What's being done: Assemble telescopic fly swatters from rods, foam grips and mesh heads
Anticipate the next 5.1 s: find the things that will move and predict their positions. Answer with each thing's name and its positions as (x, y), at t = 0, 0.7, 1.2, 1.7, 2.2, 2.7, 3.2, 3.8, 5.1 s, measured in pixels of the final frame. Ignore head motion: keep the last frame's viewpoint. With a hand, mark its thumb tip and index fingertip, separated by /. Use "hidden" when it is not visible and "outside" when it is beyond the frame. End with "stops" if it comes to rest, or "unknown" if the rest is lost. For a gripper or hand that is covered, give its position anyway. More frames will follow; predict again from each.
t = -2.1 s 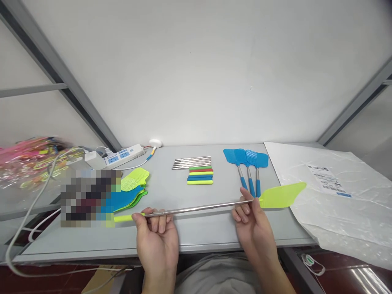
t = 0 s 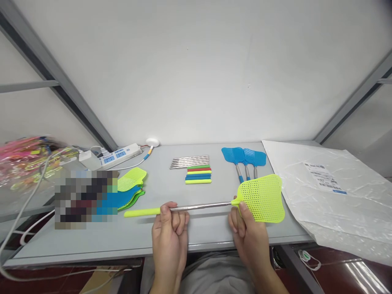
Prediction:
lime green telescopic fly swatter: (211, 205) (224, 205) (234, 202) (240, 198) (240, 177) (247, 158) (248, 168) (247, 168) (232, 170)
left hand: (165, 206)/(175, 205) (172, 199)/(183, 195) (166, 198)/(184, 203) (210, 214)/(213, 215) (239, 194)/(236, 210) (246, 169)/(241, 177) (249, 179)/(243, 183) (247, 177)/(242, 182) (182, 197)/(188, 183)
right hand: (239, 203)/(240, 214) (249, 200)/(247, 214) (251, 199)/(256, 219) (251, 193)/(245, 200) (255, 198)/(242, 187) (275, 209)/(271, 205) (269, 207)/(263, 208) (266, 204)/(260, 206) (218, 210)/(215, 214)

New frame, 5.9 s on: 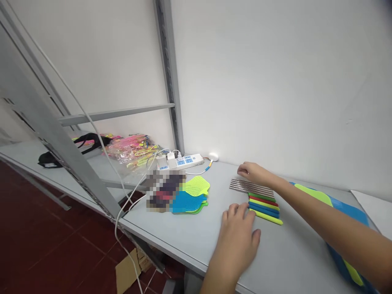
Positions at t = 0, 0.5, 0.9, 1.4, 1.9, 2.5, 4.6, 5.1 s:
lime green foam grip: (265, 216) (267, 229) (265, 228) (252, 227) (250, 221) (248, 224) (190, 215) (193, 215)
telescopic metal rod: hidden (250, 180) (279, 161) (293, 193) (287, 193) (256, 209) (189, 195) (193, 195)
left hand: (258, 231)/(260, 218) (257, 232)/(259, 220) (267, 229)/(267, 226) (264, 221)/(261, 223) (260, 218)/(259, 221) (254, 222)/(259, 227) (196, 205)/(199, 208) (199, 204)/(202, 213)
right hand: (241, 173)/(239, 176) (235, 176)/(234, 173) (273, 139)/(271, 141) (312, 144)/(313, 177) (296, 148)/(306, 177) (255, 179)/(257, 201) (189, 200)/(196, 175) (197, 188)/(202, 170)

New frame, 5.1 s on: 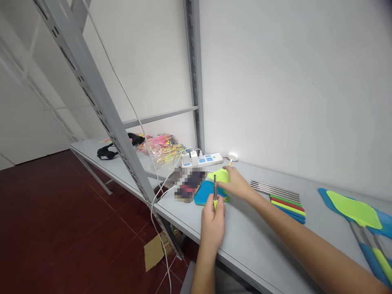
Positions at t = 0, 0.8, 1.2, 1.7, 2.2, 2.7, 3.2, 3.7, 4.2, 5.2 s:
lime green foam grip: (216, 206) (310, 252) (332, 270) (323, 266) (324, 269) (326, 271) (329, 276) (331, 277) (323, 263) (332, 249)
telescopic metal rod: (216, 188) (327, 234) (365, 275) (352, 265) (358, 273) (361, 277) (365, 284) (374, 288) (390, 289) outside
lime green mesh head: (220, 176) outside outside outside outside outside outside outside outside outside
left hand: (222, 197)/(224, 204) (331, 251)/(327, 266) (355, 281)/(342, 291) (348, 275)/(333, 284) (347, 278)/(340, 286) (349, 280)/(341, 287) (352, 287)/(345, 285) (357, 287)/(347, 290) (372, 289)/(335, 281) (383, 275)/outside
right hand: (218, 182)/(223, 167) outside outside outside outside outside outside outside outside outside

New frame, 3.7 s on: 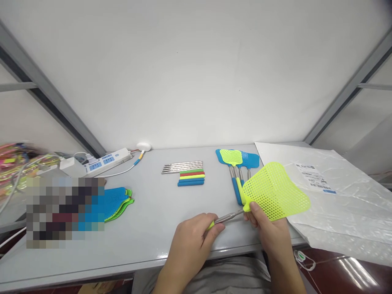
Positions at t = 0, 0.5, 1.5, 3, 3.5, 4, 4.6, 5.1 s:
lime green foam grip: (209, 226) (200, 223) (197, 211) (208, 224) (146, 234) (178, 228) (181, 221) (98, 228)
telescopic metal rod: (228, 216) (230, 213) (240, 205) (238, 214) (209, 217) (247, 216) (253, 215) (221, 209)
lime green mesh head: (275, 192) (284, 194) (293, 196) (283, 198) (300, 199) (322, 202) (338, 216) (334, 200)
left hand: (220, 223)/(220, 227) (222, 221)/(209, 230) (223, 210)/(231, 204) (231, 217)/(233, 215) (153, 237)/(162, 226) (186, 231)/(197, 217) (214, 217)/(222, 210) (140, 217)/(153, 213)
right hand: (250, 203)/(255, 212) (252, 202)/(253, 207) (263, 198)/(261, 212) (241, 205)/(236, 213) (257, 195)/(261, 213) (231, 209)/(235, 229) (229, 205)/(220, 221) (232, 198)/(242, 219)

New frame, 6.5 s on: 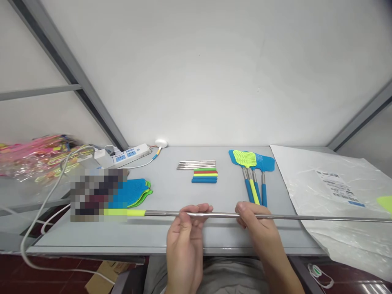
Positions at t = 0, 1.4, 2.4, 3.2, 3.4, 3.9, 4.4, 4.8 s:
lime green foam grip: (121, 212) (102, 212) (153, 211) (206, 218) (206, 218) (160, 212) (149, 207) (155, 203)
telescopic metal rod: (266, 216) (247, 205) (287, 207) (320, 213) (321, 214) (270, 208) (256, 202) (265, 202)
lime green mesh head: (386, 203) outside hidden hidden hidden (391, 202) (379, 197) (382, 201)
left hand: (181, 209)/(191, 208) (152, 206)/(164, 201) (132, 207)/(143, 204) (189, 215)/(191, 214) (193, 216)/(195, 216) (137, 210)/(144, 204) (131, 204)/(136, 200) (144, 198)/(145, 198)
right hand: (241, 203)/(253, 223) (284, 190)/(283, 210) (281, 192)/(286, 217) (261, 202)/(265, 226) (256, 202)/(260, 226) (259, 198)/(266, 219) (274, 192)/(278, 212) (276, 194)/(279, 210)

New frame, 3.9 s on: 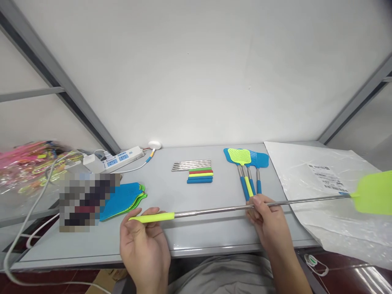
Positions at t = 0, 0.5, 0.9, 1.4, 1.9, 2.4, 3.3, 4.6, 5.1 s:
lime green foam grip: (153, 217) (141, 212) (148, 208) (176, 211) (152, 207) (154, 209) (186, 210) (269, 239) (257, 192)
telescopic metal rod: (263, 205) (251, 200) (259, 199) (267, 209) (231, 205) (229, 208) (236, 210) (277, 198) (255, 166)
lime green mesh head: (375, 193) (364, 189) (367, 192) (361, 207) (331, 203) (323, 206) (304, 210) (295, 155) (254, 141)
left hand: (128, 217)/(137, 210) (122, 211)/(128, 206) (136, 203)/(138, 204) (160, 209)/(161, 207) (133, 202)/(139, 202) (134, 205)/(142, 203) (172, 205)/(173, 206) (283, 206)/(274, 218) (256, 170)/(251, 178)
right hand: (254, 196)/(261, 216) (267, 189)/(272, 208) (269, 191)/(273, 207) (255, 204)/(259, 222) (306, 193)/(263, 190) (298, 194)/(279, 185) (276, 205)/(264, 191) (299, 190)/(284, 183) (305, 189)/(305, 180)

